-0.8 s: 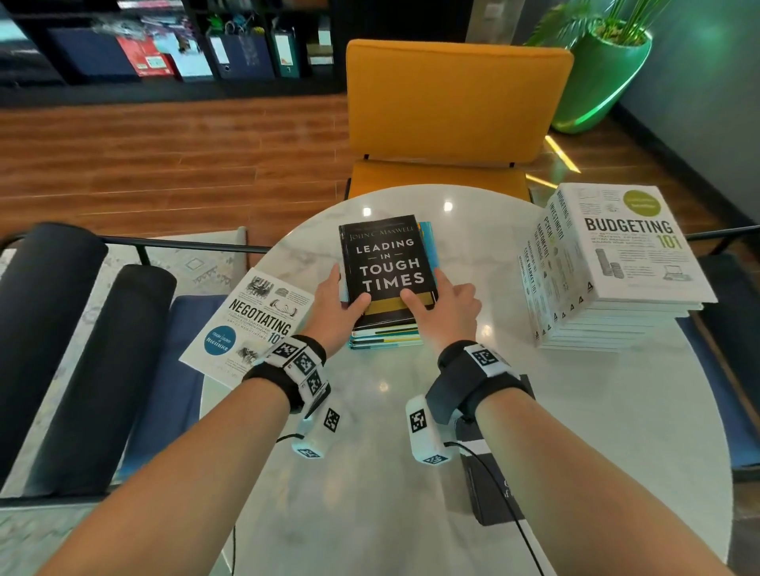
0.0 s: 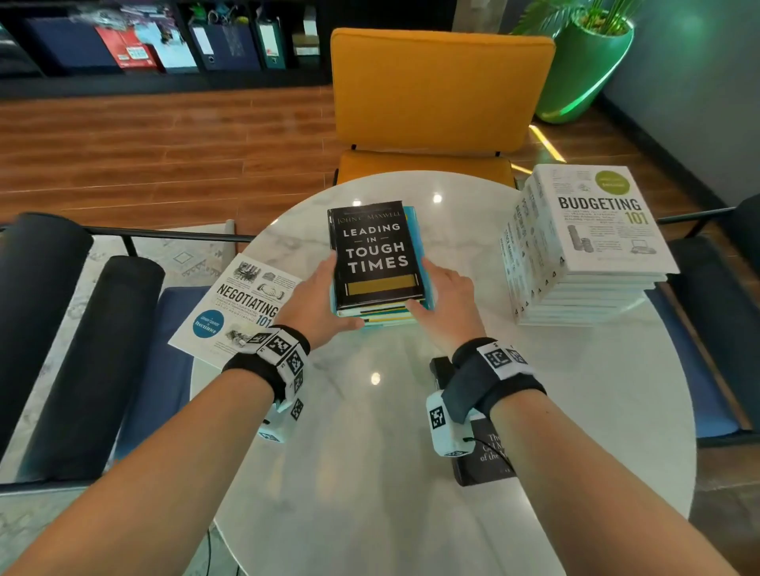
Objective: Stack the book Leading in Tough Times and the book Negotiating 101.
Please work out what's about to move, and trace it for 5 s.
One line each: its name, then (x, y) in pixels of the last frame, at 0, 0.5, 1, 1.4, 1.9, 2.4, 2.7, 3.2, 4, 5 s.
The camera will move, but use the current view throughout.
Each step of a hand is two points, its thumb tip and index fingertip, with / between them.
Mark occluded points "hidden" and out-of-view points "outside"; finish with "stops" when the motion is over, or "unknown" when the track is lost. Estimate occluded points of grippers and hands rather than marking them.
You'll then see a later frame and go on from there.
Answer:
bundle of small black books, The Old Man of the Moon on top: (477, 439) (487, 416) (489, 412) (493, 409) (396, 248) (363, 235) (367, 241) stops
white Negotiating 101 book: (237, 310) (237, 310) (237, 310) (237, 310) (237, 310) (237, 310) (237, 310) (237, 310) (240, 311) (315, 232)
left hand: (363, 318)/(334, 251) (469, 403)/(452, 431) (499, 417)/(480, 413) (487, 419)/(476, 407) (392, 252)/(382, 255) (356, 236)/(349, 246) (360, 242)/(356, 252) (366, 327)/(348, 283) (258, 319)/(242, 296) (274, 249)/(260, 224)
right hand: (412, 296)/(421, 258) (495, 415)/(501, 416) (489, 412)/(495, 412) (496, 408)/(500, 404) (399, 252)/(404, 258) (361, 221)/(376, 245) (367, 228)/(386, 249) (425, 295)/(411, 288) (365, 362)/(372, 352) (356, 243)/(373, 237)

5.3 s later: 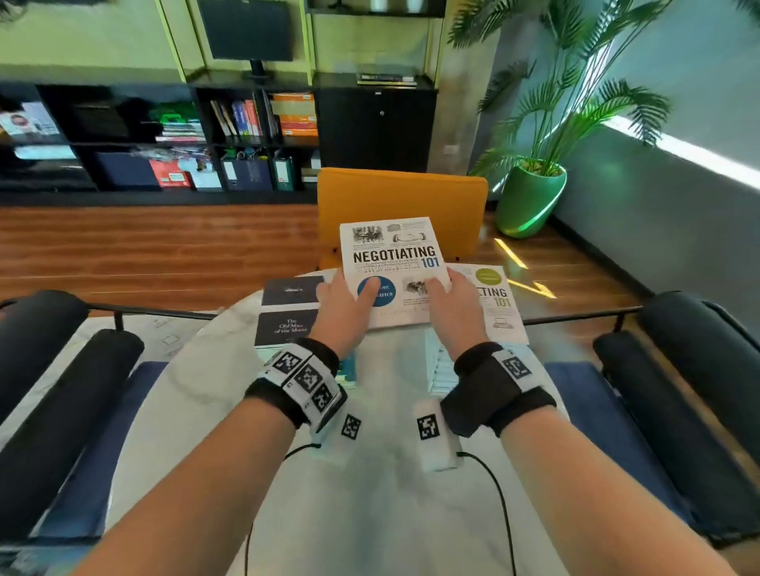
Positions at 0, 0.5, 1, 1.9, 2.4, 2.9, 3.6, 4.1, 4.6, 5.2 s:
white Negotiating 101 book: (394, 272) (472, 290) (471, 297) (469, 295) (472, 295) (438, 301) (390, 285) stops
stack of white 101 books with Budgeting 101: (489, 321) (489, 321) (489, 321) (489, 321) (469, 366) (436, 373) (392, 355) stops
left hand: (373, 278)/(372, 273) (468, 288)/(444, 297) (467, 349)/(440, 291) (454, 405)/(441, 376) (444, 391)/(437, 383) (413, 400)/(407, 395) (370, 378)/(357, 385) (302, 409)/(260, 394) (287, 404)/(283, 374) (291, 396)/(283, 372)
right hand: (429, 274)/(421, 274) (514, 298)/(502, 293) (500, 340)/(512, 298) (510, 417)/(506, 401) (488, 396)/(491, 390) (463, 401)/(464, 396) (419, 383)/(415, 376) (383, 404)/(401, 394) (351, 380)/(364, 388) (357, 389)/(361, 386)

